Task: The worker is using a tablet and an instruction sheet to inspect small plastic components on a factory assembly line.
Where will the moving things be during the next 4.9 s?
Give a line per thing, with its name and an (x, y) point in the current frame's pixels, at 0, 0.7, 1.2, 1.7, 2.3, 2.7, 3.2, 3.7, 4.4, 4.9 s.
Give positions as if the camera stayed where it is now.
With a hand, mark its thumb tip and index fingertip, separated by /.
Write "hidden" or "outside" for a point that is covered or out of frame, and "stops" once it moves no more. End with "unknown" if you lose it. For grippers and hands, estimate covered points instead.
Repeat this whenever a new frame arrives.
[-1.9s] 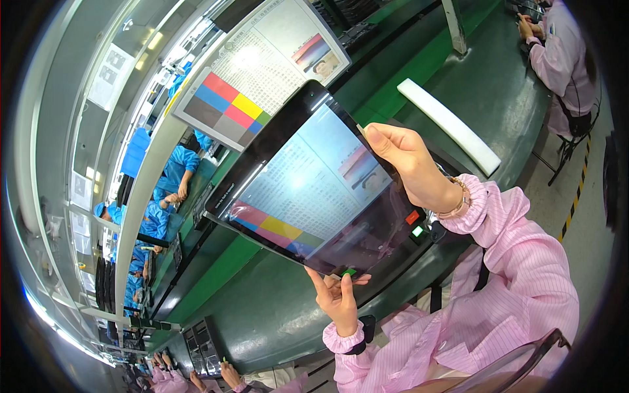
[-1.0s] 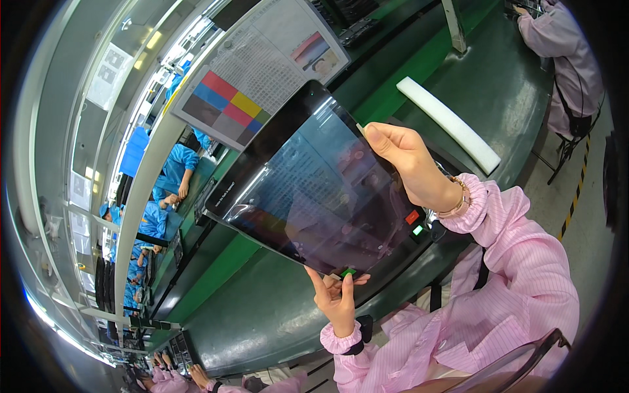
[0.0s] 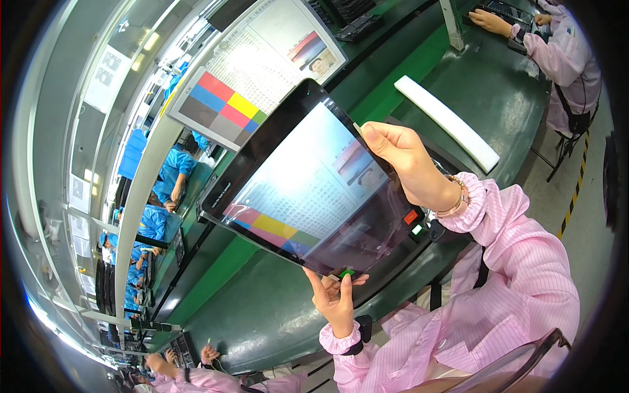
black tablet: (313, 187) (320, 207) (354, 236) (366, 267) stops
black tablet: hidden (424, 165) (424, 165) (406, 184) (405, 182) (404, 180) (364, 194) (347, 243) (353, 259) (349, 245)
left hand: (345, 276)/(299, 263) (309, 282)/(304, 260) (318, 272)/(328, 263) (262, 306)/(260, 271) outside outside (334, 266)/(347, 241) (317, 287)/(323, 268) (316, 298)/(323, 279) (315, 284)/(323, 266)
right hand: (368, 126)/(348, 151) (365, 151)/(352, 175) (385, 116)/(372, 121) (421, 163)/(421, 153) (414, 142)/(410, 152) (416, 144)/(413, 152) (412, 175)/(401, 180) (380, 214)/(368, 210) (349, 185)/(336, 183) (361, 196)/(357, 216)

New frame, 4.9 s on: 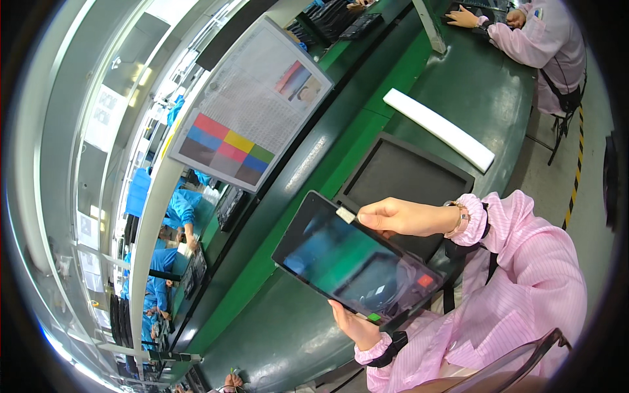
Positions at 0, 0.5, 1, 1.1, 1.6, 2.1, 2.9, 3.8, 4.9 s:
black tablet: (354, 263) (304, 191) (283, 157) (283, 157) (300, 178) (340, 204) (324, 209) (318, 212) (319, 215)
left hand: (327, 303)/(333, 285) (323, 265)/(314, 247) (310, 223)/(310, 216) (309, 222)/(309, 217) (308, 233)/(301, 219) (307, 236)/(304, 227) (364, 285)/(316, 276) (362, 289)/(311, 281) (356, 290)/(310, 283)
right hand: (359, 217)/(358, 235) (333, 135)/(320, 154) (293, 106)/(283, 121) (294, 107)/(284, 122) (316, 125)/(306, 139) (373, 157)/(370, 170) (373, 159)/(372, 176) (369, 165)/(357, 181) (368, 167)/(359, 182)

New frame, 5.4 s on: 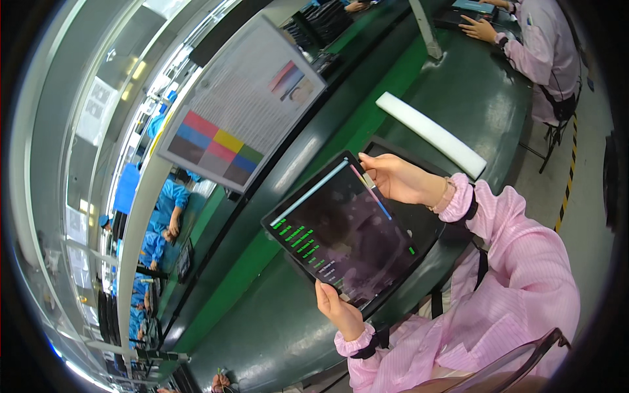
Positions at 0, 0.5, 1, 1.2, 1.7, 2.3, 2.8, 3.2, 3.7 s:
black tablet: (346, 244) (346, 244) (346, 244) (346, 244) (296, 288) (224, 331) stops
black tablet: (341, 234) (396, 211) (407, 184) (408, 184) (354, 229) (249, 313) stops
black two-slot tray: (393, 216) (393, 216) (393, 216) (393, 216) (322, 262) (237, 319) stops
left hand: (324, 284)/(327, 270) (351, 259)/(356, 247) (378, 224)/(382, 214) (382, 229)/(382, 217) (298, 336)/(294, 320) (221, 364)/(223, 363) (309, 225)/(324, 234) (330, 225)/(342, 227) (332, 223)/(342, 226)
right hand: (368, 153)/(358, 175) (426, 105)/(414, 109) (457, 165)/(447, 143) (449, 164)/(439, 146) (409, 209)/(404, 186) (296, 302)/(296, 301) (352, 198)/(343, 200) (355, 201)/(347, 195) (356, 198)/(346, 194)

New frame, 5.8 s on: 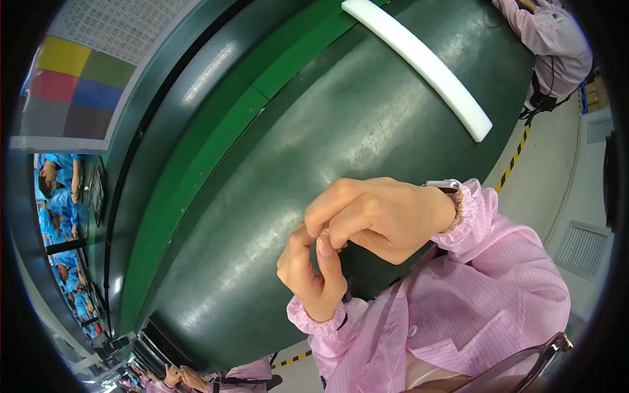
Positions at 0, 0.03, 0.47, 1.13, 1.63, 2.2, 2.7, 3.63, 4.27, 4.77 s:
left hand: (320, 234)/(323, 225) (320, 233)/(323, 224) (319, 226)/(323, 222) (316, 223)/(322, 222) (314, 223)/(322, 223) (311, 218)/(321, 220) (313, 217)/(322, 220) (309, 214)/(319, 214) (311, 215)/(317, 205) (312, 212)/(317, 210)
right hand: (341, 238)/(343, 247) (341, 237)/(343, 247) (332, 236)/(329, 240) (334, 220)/(326, 225) (333, 219)/(325, 221) (333, 211)/(328, 219) (337, 212)/(339, 230) (336, 210)/(330, 224) (335, 212)/(325, 221) (329, 210)/(319, 214)

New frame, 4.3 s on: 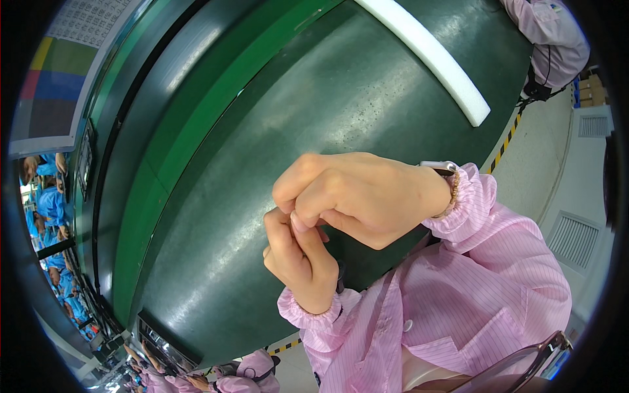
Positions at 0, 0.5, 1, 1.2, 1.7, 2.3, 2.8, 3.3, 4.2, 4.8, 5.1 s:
left hand: (294, 214)/(300, 200) (295, 210)/(300, 206) (295, 206)/(293, 198) (297, 206)/(293, 196) (281, 202)/(293, 197) (282, 212)/(297, 199) (284, 212)/(291, 199) (284, 212)/(294, 200) (325, 217)/(309, 209) (329, 223)/(309, 214) (317, 232)/(290, 224)
right hand: (321, 211)/(310, 225) (314, 209)/(303, 219) (303, 218)/(301, 217) (299, 218)/(293, 212) (309, 201)/(291, 208) (315, 206)/(311, 223) (305, 211)/(317, 217) (311, 203)/(316, 215) (324, 216)/(330, 183) (320, 214)/(330, 190) (320, 222)/(329, 206)

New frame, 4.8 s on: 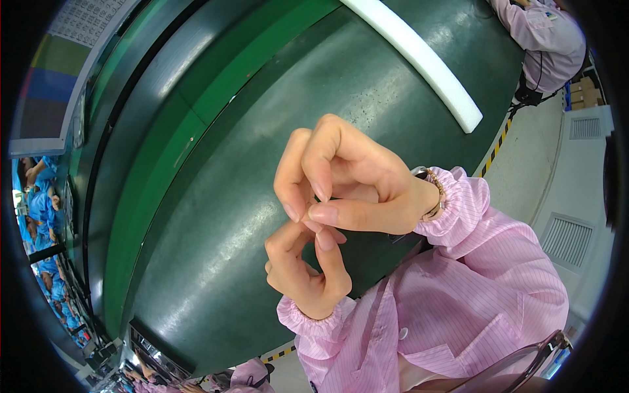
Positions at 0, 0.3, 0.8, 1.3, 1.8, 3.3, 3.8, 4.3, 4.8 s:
left hand: (324, 228)/(304, 219) (313, 237)/(285, 228) (295, 232)/(277, 226) (294, 228)/(279, 206) (302, 214)/(275, 199) (325, 289)/(325, 302) (363, 331)/(359, 328) (373, 335)/(365, 334) (372, 333)/(365, 333)
right hand: (316, 217)/(327, 191) (317, 225)/(326, 207) (321, 227)/(330, 241) (301, 234)/(296, 226) (299, 234)/(296, 221) (364, 310)/(371, 336) (399, 351)/(422, 364) (404, 349)/(428, 368) (399, 343)/(415, 374)

